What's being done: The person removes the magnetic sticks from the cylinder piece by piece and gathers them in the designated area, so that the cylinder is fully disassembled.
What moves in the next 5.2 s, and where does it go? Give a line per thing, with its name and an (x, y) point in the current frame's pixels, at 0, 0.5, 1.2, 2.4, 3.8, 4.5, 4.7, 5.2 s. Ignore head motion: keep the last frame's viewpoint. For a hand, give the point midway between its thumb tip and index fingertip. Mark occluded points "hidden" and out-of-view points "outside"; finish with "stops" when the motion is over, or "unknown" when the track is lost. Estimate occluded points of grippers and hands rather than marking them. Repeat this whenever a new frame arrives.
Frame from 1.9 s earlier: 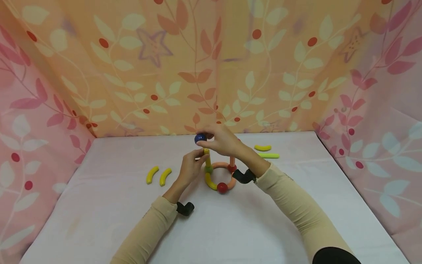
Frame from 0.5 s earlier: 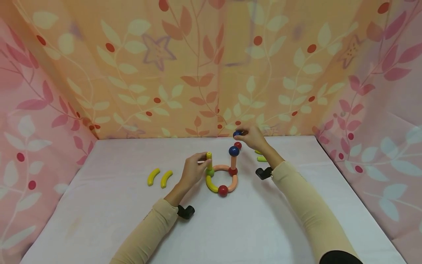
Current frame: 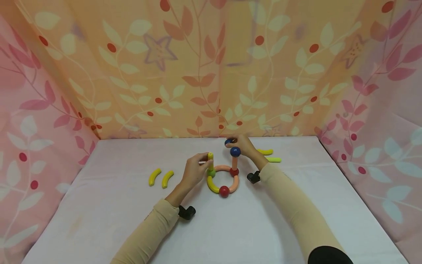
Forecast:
blue magnetic ball: (229, 142) (224, 147) (225, 150) stops
left hand: (211, 158) (211, 158) (211, 158) (211, 157) (230, 160) (237, 160) stops
right hand: (225, 142) (221, 147) (221, 150) (233, 142) (231, 150) stops

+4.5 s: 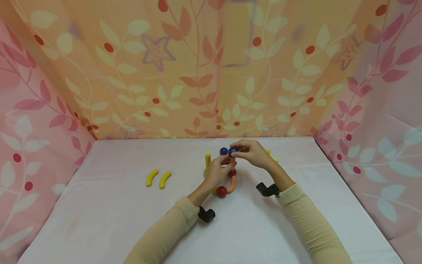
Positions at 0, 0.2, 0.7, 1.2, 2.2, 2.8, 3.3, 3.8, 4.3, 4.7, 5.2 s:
blue magnetic ball: (233, 152) (233, 152) (233, 151) (241, 134) (246, 138) (241, 142) (238, 145) stops
left hand: (234, 160) (235, 160) (235, 160) (235, 160) (236, 159) (236, 159) (236, 159) (236, 159) (236, 159) (235, 158) (234, 151)
right hand: (230, 151) (230, 152) (231, 149) (239, 133) (242, 138) (238, 144) (235, 146) (236, 146) (237, 143) (239, 140) (236, 137)

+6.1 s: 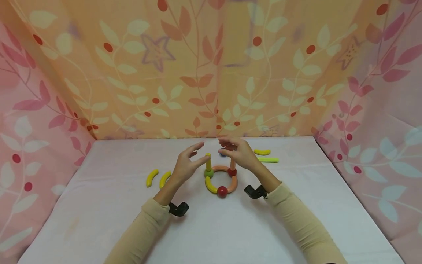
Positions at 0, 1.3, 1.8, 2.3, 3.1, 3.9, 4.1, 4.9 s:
straight yellow stick: (208, 162) (208, 162) (208, 162) (207, 162) (215, 153) (252, 147) (257, 149) (262, 163)
left hand: (206, 150) (210, 172) stops
right hand: (217, 146) (206, 159) (205, 158) (205, 158) (212, 148) (250, 141) (255, 144) (260, 164)

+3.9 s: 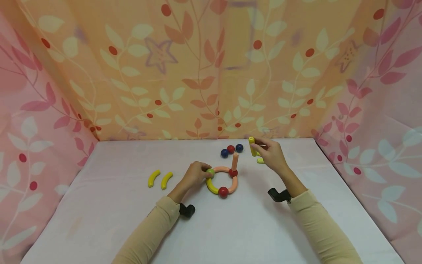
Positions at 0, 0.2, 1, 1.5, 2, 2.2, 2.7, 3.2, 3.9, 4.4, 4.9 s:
straight yellow stick: (253, 147) (258, 149) (263, 163) (264, 168) (265, 169) stops
left hand: (211, 173) (211, 173) (211, 173) (211, 172) (211, 173) (211, 173) (213, 168) (227, 166) (234, 173) stops
right hand: (251, 142) (256, 145) (261, 165) (262, 170) (261, 166) (260, 161) (244, 154) (236, 156) (234, 158) (234, 157) (236, 155)

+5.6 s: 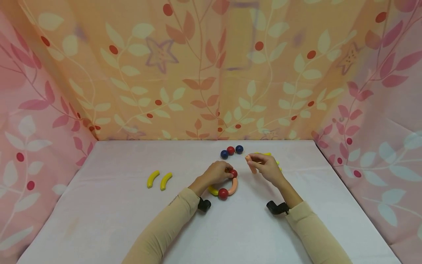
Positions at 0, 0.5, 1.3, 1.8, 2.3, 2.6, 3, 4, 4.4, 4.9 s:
straight peach stick: (251, 164) (261, 167) (268, 176) (270, 180) (270, 180) (278, 180) stops
left hand: (233, 174) (233, 174) (233, 174) (233, 174) (230, 174) (223, 171) (212, 172) (211, 175) stops
right hand: (247, 160) (258, 166) (265, 176) (266, 181) (266, 178) (263, 170) (240, 164) (212, 173) (212, 173) (216, 168)

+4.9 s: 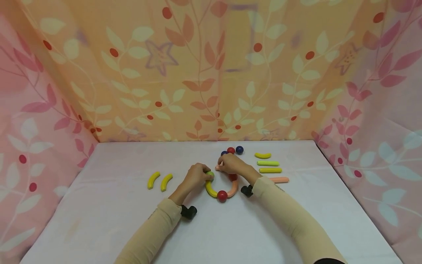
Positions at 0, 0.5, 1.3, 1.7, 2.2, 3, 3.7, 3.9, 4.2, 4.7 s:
ring of curved sticks and balls: (222, 186) (222, 185) (222, 185) (222, 185) (227, 187) (232, 191) stops
curved peach stick: (220, 168) (222, 169) (222, 168) (221, 169) (218, 172) stops
left hand: (211, 176) (211, 176) (212, 176) (212, 178) (216, 190) (223, 200) (216, 174) stops
right hand: (216, 168) (226, 170) (228, 177) (228, 176) (226, 176) (222, 177) stops

